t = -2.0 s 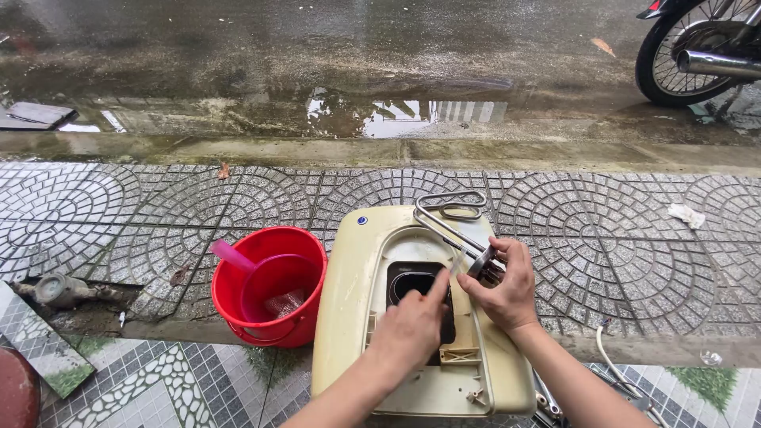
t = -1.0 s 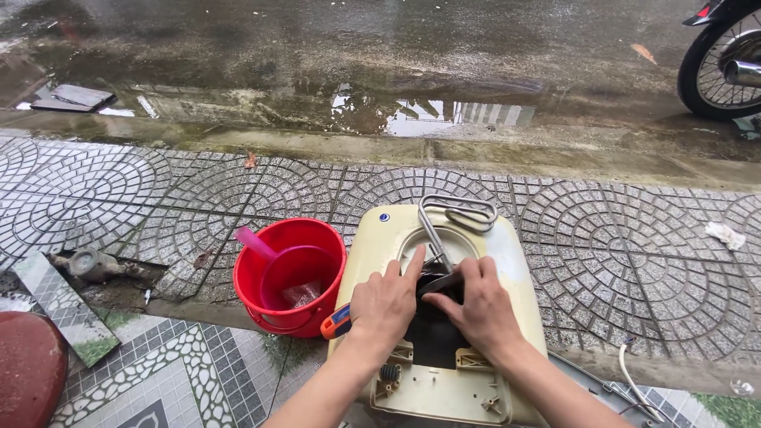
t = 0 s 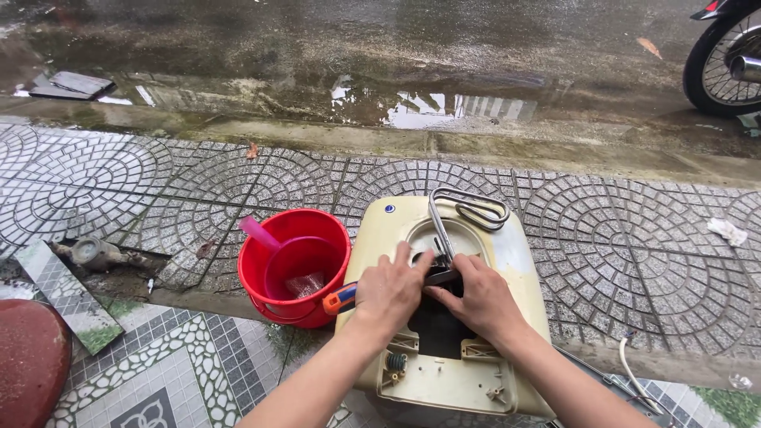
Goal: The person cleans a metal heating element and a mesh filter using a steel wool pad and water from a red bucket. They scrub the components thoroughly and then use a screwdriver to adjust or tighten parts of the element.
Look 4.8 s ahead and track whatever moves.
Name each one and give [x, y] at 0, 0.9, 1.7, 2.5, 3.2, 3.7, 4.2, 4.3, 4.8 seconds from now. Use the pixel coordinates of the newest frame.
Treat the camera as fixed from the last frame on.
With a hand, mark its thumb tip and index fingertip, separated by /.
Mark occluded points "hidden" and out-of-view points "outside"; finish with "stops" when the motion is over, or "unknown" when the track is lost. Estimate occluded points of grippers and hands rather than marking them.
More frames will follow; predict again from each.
screwdriver with blue and orange handle: [348, 296] [342, 289] [338, 279] [343, 281] [344, 283] [342, 278] [343, 281] [342, 287] [340, 289]
right hand: [431, 291]/[453, 275] [428, 293]/[451, 254] [426, 291]/[450, 254] [429, 293]/[452, 256] [430, 293]/[451, 256] [429, 295]/[452, 251] [429, 296]/[444, 236] stops

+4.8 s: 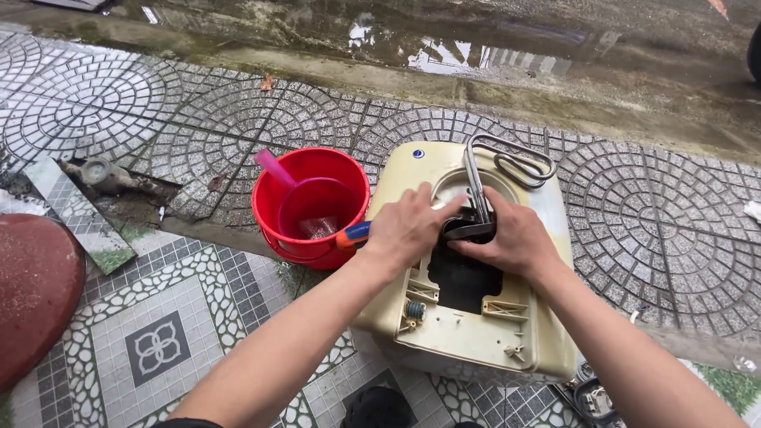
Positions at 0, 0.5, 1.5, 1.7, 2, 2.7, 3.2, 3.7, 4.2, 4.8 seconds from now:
metal heating element: [476, 184] [478, 185] [469, 178] [474, 174] [463, 172] [462, 179] [466, 184] [464, 183] [478, 174] [496, 167]
screwdriver with blue and orange handle: [359, 232] [372, 223] [358, 220] [369, 221] [354, 217] [354, 221] [357, 223] [357, 227] [329, 207] [366, 239]
left hand: [435, 210]/[460, 201] [456, 219]/[470, 214] [435, 201]/[468, 197] [446, 207]/[478, 201] [427, 205]/[461, 198] [425, 208]/[466, 205] [434, 209]/[464, 210] [434, 216]/[462, 212] [401, 181]/[438, 162] [438, 203]/[484, 177]
right hand: [451, 249]/[475, 189] [454, 249]/[477, 190] [472, 250]/[477, 184] [473, 244]/[481, 184] [466, 247]/[470, 185] [461, 249]/[466, 190] [462, 249]/[465, 188] [465, 250]/[467, 189] [473, 237]/[490, 180] [498, 242]/[493, 183]

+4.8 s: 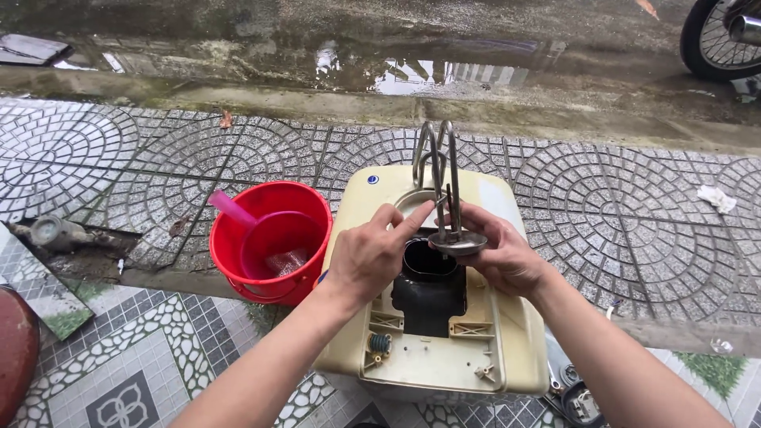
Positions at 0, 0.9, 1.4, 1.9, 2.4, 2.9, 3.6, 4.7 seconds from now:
metal heating element: [445, 190] [433, 190] [430, 193] [425, 191] [419, 198] [401, 202] [437, 186] [448, 164]
screwdriver with blue and orange handle: [322, 278] [306, 275] [311, 275] [305, 256] [290, 261] [311, 276] [314, 271] [315, 280]
left hand: [393, 232]/[433, 203] [383, 249]/[426, 231] [383, 239]/[422, 223] [386, 223]/[421, 212] [366, 228]/[405, 213] [382, 244]/[414, 226] [378, 237]/[410, 215] [377, 236]/[407, 212]
right hand: [455, 266]/[446, 205] [452, 267]/[447, 207] [446, 265]/[443, 208] [444, 266]/[441, 208] [439, 269]/[439, 209] [450, 269]/[431, 219] [437, 252]/[429, 228] [469, 222]/[467, 226]

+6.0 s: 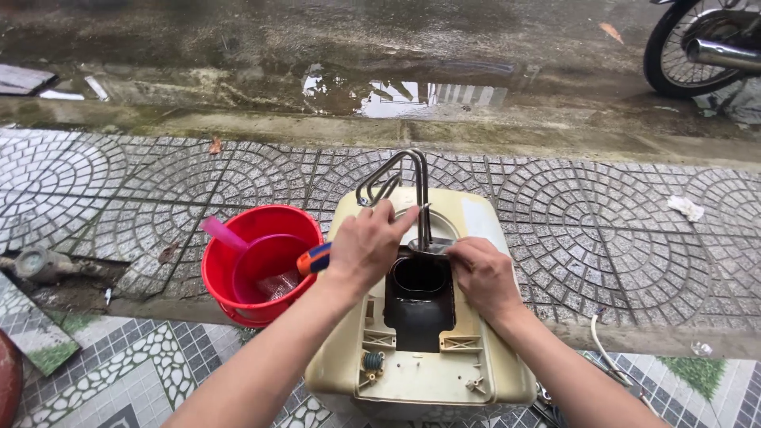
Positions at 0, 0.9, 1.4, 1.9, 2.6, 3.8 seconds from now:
metal heating element: [421, 196] [422, 195] [416, 197] [408, 208] [391, 214] [400, 221]
screwdriver with blue and orange handle: [320, 257] [327, 257] [320, 257] [400, 213] [371, 255] hidden
left hand: [388, 227]/[414, 213] [397, 252]/[422, 240] [398, 224]/[409, 212] [379, 237]/[396, 215] [374, 192]/[363, 184] [387, 255]/[384, 228]
right hand: [452, 257]/[442, 255] [442, 258]/[440, 260] [437, 263]/[439, 265] [429, 263]/[429, 272] [439, 275]/[421, 262] [423, 281]/[452, 244]

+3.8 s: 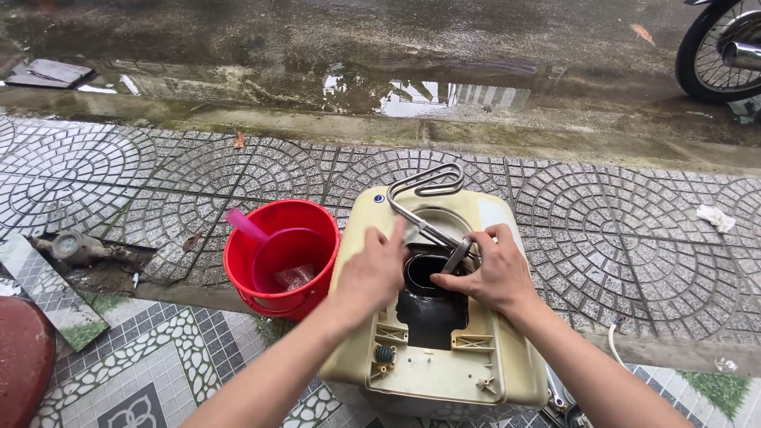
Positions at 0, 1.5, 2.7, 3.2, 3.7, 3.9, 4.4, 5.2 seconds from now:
left hand: [403, 252]/[400, 226] [413, 255]/[411, 248] [408, 253]/[404, 243] [416, 259]/[419, 244] [410, 264]/[414, 243] [415, 262]/[414, 248] [420, 262]/[422, 252] [420, 261]/[424, 257]
right hand: [437, 280]/[467, 244] [430, 277]/[467, 256] [425, 281]/[468, 259] [424, 278]/[467, 257] [422, 281]/[468, 259] [421, 279]/[467, 259] [423, 276]/[466, 256] [427, 277]/[470, 257]

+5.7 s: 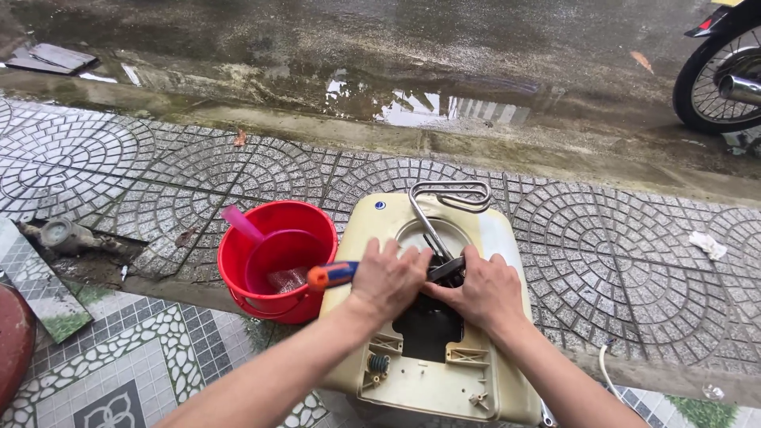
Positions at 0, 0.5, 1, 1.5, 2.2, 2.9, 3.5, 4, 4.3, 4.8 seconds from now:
metal heating element: [428, 227] [429, 226] [428, 227] [431, 224] [447, 225] [462, 219] [463, 216] [459, 220] [445, 234] [413, 220]
screwdriver with blue and orange handle: [341, 273] [341, 263] [330, 247] [314, 274] [331, 290] [361, 299] [365, 275] [356, 279] [374, 279] [402, 279]
left hand: [418, 264]/[420, 258] [416, 255]/[414, 251] [402, 240]/[404, 238] [377, 239]/[400, 212] [399, 259]/[433, 229] [433, 273]/[467, 243] [442, 245]/[456, 228] [435, 242]/[443, 222] [411, 233]/[426, 202] [412, 200]/[414, 212]
right hand: [424, 287]/[469, 269] [422, 285]/[467, 268] [421, 285]/[466, 267] [422, 301]/[439, 255] [444, 287]/[486, 270] [479, 262]/[483, 236] [484, 258]/[489, 225] [478, 268]/[487, 227] [443, 287]/[469, 246] [454, 256]/[433, 258]

